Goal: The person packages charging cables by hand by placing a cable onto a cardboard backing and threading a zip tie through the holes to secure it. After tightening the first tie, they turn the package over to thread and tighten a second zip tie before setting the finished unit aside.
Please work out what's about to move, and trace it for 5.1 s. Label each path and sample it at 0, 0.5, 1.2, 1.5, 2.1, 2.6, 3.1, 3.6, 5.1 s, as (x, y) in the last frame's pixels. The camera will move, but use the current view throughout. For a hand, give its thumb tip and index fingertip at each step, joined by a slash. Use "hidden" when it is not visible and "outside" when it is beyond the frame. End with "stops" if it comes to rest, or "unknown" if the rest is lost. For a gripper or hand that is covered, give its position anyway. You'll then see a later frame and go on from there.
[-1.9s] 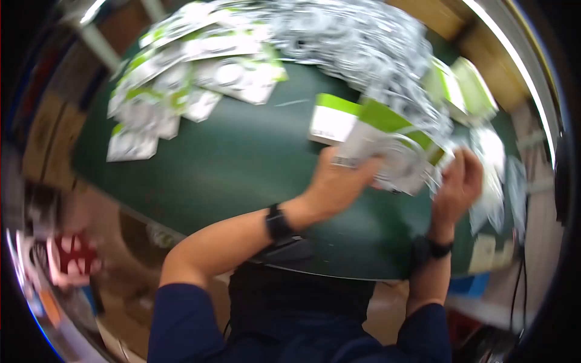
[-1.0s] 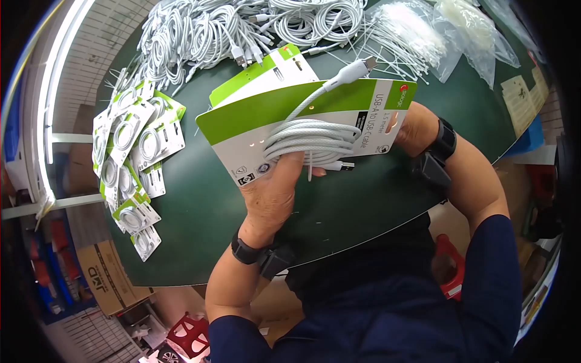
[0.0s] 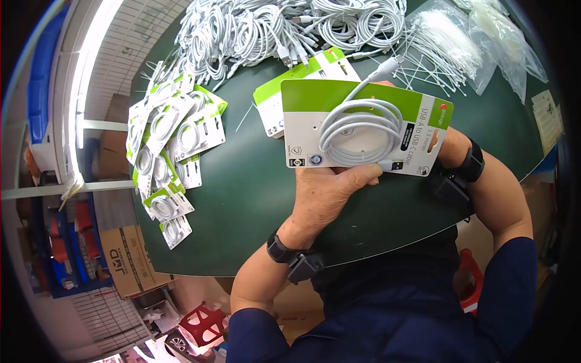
green and white card with coiled cable: (363, 129) (366, 142) (321, 122) (318, 104) (339, 136) (337, 133) (340, 134) stops
left hand: (379, 169)/(355, 125) (364, 162)/(350, 128) (330, 138)/(319, 120) (308, 124)/(281, 101) (331, 150)/(310, 107) (318, 143)/(319, 112) (326, 141)/(322, 130) (321, 141)/(323, 133) (322, 140)/(323, 135)
right hand: (374, 161)/(352, 89) (350, 118)/(354, 113) (359, 97)/(349, 84) (360, 90)/(351, 71) (358, 108)/(347, 92) (348, 126)/(334, 96) (349, 117)/(350, 105) (364, 120)/(355, 108) (360, 123)/(358, 110)

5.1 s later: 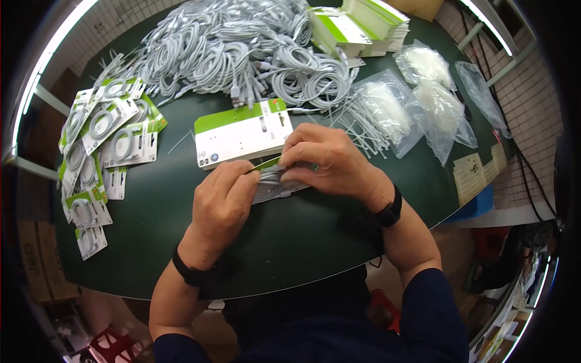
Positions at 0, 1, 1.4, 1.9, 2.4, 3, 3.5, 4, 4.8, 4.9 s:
green and white card with coiled cable: (271, 179) (292, 192) (301, 204) (299, 203) (301, 204) (306, 205) (307, 205) (307, 204) (308, 211) (309, 212)
white zip tie: hidden (279, 175) (291, 183) (289, 182) (292, 184) (299, 186) (300, 188) hidden hidden hidden
white zip tie: hidden (329, 129) (328, 151) (311, 144) (312, 165) (295, 158) (289, 167) (289, 189) (298, 202) (292, 196)
left hand: (252, 180)/(255, 176) (266, 195)/(269, 194) (274, 204)/(277, 203) (273, 202)/(277, 202) (275, 203)/(279, 204) (281, 210)/(286, 202) (281, 207)/(288, 201) (283, 207)/(287, 202) (282, 213)/(280, 213) (278, 213)/(277, 211)
right hand: (288, 171)/(289, 160) (328, 116)/(333, 114) (319, 124)/(316, 124) (307, 146)/(299, 136) (299, 140)/(296, 146) (293, 141)/(290, 144) (285, 161)/(287, 162) (285, 183)/(286, 183) (291, 195)/(293, 194) (292, 179)/(292, 178)

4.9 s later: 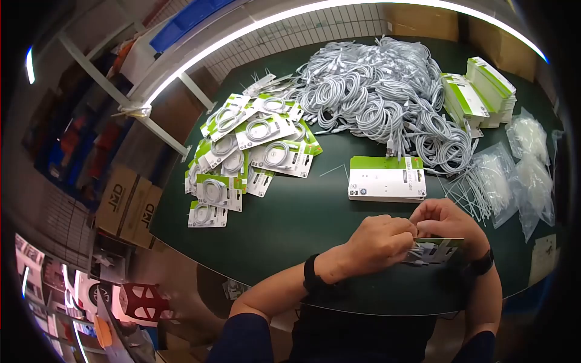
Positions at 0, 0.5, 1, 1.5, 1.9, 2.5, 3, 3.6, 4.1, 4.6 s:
green and white card with coiled cable: (424, 250) (400, 240) (402, 243) (401, 251) (403, 254) (404, 256) (401, 251) (400, 248) stops
white zip tie: (415, 237) (402, 208) (398, 206) (405, 214) (406, 220) (408, 223) (407, 228) (405, 235) stops
left hand: (402, 247)/(403, 244) (393, 231)/(395, 221) (395, 233)/(399, 222) (396, 236)/(399, 231) (398, 239)/(401, 234) (399, 242)/(401, 238) (398, 237)/(401, 228) (393, 238)/(401, 229) (390, 238)/(399, 229) (387, 238)/(397, 229)
right hand: (419, 224)/(419, 223) (414, 233)/(408, 212) (409, 231)/(407, 213) (405, 223)/(407, 220) (407, 217)/(410, 217) (408, 213)/(412, 212) (408, 227)/(403, 220) (408, 252)/(404, 245) (409, 248)/(409, 248) (406, 248)/(406, 249)

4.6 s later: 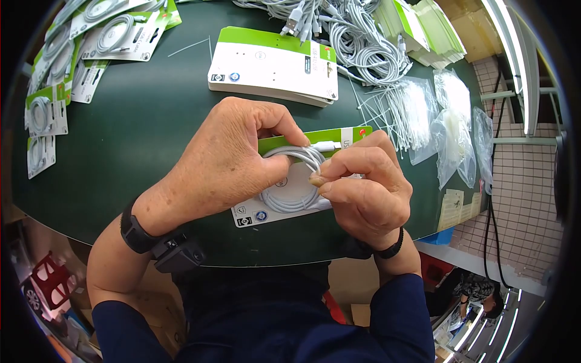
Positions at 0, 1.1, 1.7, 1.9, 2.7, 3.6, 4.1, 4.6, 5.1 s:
green and white card with coiled cable: (295, 178) (291, 183) (326, 202) (324, 201) (334, 198) (308, 161) (298, 166) (315, 143) (304, 127)
white zip tie: (312, 163) (313, 157) hidden hidden (326, 157) (307, 111) (301, 119) hidden hidden
left hand: (279, 160)/(297, 146) (283, 157)/(294, 144) (295, 189)/(315, 184) (294, 187)/(313, 185) (310, 210)/(340, 187) (291, 154)/(316, 132) (284, 155)/(304, 132) (306, 132)/(323, 89) (288, 114)/(281, 54)
right hand: (317, 182)/(323, 190) (337, 158)/(343, 145) (320, 160)/(319, 162) (314, 159)/(318, 164) (327, 135)/(330, 143) (344, 148)/(354, 138) (319, 155)/(331, 139) (314, 150)/(326, 105) (317, 152)/(325, 116)

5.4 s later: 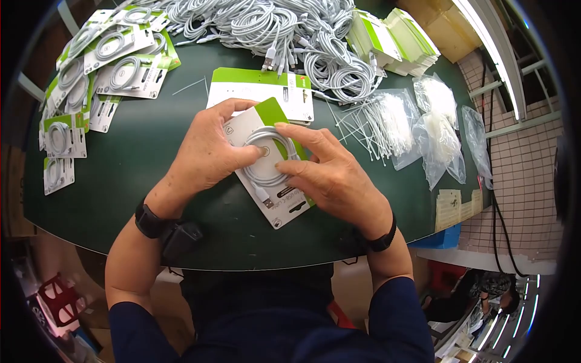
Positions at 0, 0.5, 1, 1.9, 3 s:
green and white card with coiled cable: (271, 162) (266, 173) (263, 178) (270, 155) (277, 136)
left hand: (259, 145)/(258, 107) (253, 158)/(258, 129) (253, 162)/(257, 132) (270, 142)/(269, 122) (264, 135)/(267, 109)
right hand: (296, 183)/(282, 166) (291, 188)/(278, 178) (284, 195)/(274, 188) (306, 157)/(307, 146) (348, 121)/(348, 119)

